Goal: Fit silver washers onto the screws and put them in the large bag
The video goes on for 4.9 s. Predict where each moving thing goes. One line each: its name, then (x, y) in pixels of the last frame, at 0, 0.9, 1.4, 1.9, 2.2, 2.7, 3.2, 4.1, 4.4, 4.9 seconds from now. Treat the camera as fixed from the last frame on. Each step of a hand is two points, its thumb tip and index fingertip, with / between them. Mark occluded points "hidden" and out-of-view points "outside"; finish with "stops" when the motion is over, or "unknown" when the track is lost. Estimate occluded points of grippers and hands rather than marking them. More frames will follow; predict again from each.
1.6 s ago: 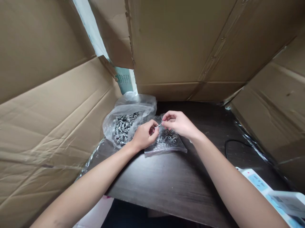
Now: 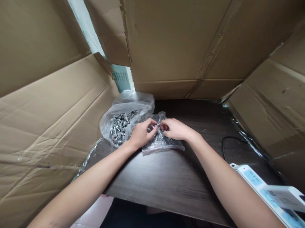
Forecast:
silver washer: (162, 129) (158, 124) (157, 121) (155, 124) (155, 124) (155, 120) (156, 122) (158, 123) (158, 125) (159, 125)
right hand: (166, 132)/(164, 131) (162, 124)/(158, 124) (160, 123)/(155, 121) (160, 122)/(152, 124) (157, 124)/(154, 124) (159, 122)/(152, 122) (158, 122)/(153, 119) (159, 119)/(162, 128) (160, 125)/(161, 128) (160, 123)/(162, 129)

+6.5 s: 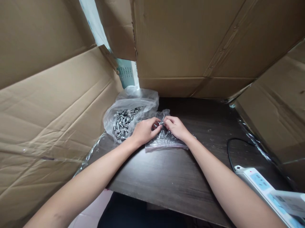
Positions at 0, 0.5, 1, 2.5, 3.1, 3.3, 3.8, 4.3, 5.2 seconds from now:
left hand: (160, 127)/(160, 124) (160, 128)/(158, 129) (160, 127)/(159, 128) (158, 127)/(157, 129) (159, 128)/(158, 130) (159, 128)/(157, 130) (158, 128)/(156, 130) (162, 130)/(160, 123) (159, 129)/(160, 127)
right hand: (164, 122)/(165, 127) (162, 121)/(167, 128) (163, 120)/(165, 126) (165, 123)/(163, 127) (163, 125)/(160, 124) (166, 124)/(160, 124) (161, 125)/(159, 126) (161, 124)/(162, 128) (163, 126)/(163, 131)

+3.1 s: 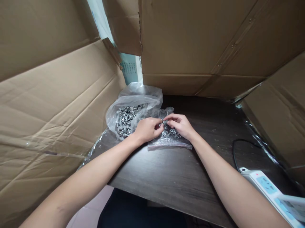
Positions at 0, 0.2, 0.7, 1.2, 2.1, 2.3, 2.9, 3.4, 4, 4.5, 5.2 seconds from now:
left hand: (162, 126)/(160, 128) (162, 126)/(160, 129) (162, 126)/(159, 128) (165, 128)/(163, 121) (162, 127)/(163, 125) stops
right hand: (167, 123)/(163, 122) (169, 123)/(163, 122) (164, 123)/(163, 124) (165, 122)/(165, 126) (166, 124)/(167, 129) (166, 123)/(168, 130) (164, 121)/(167, 128) stops

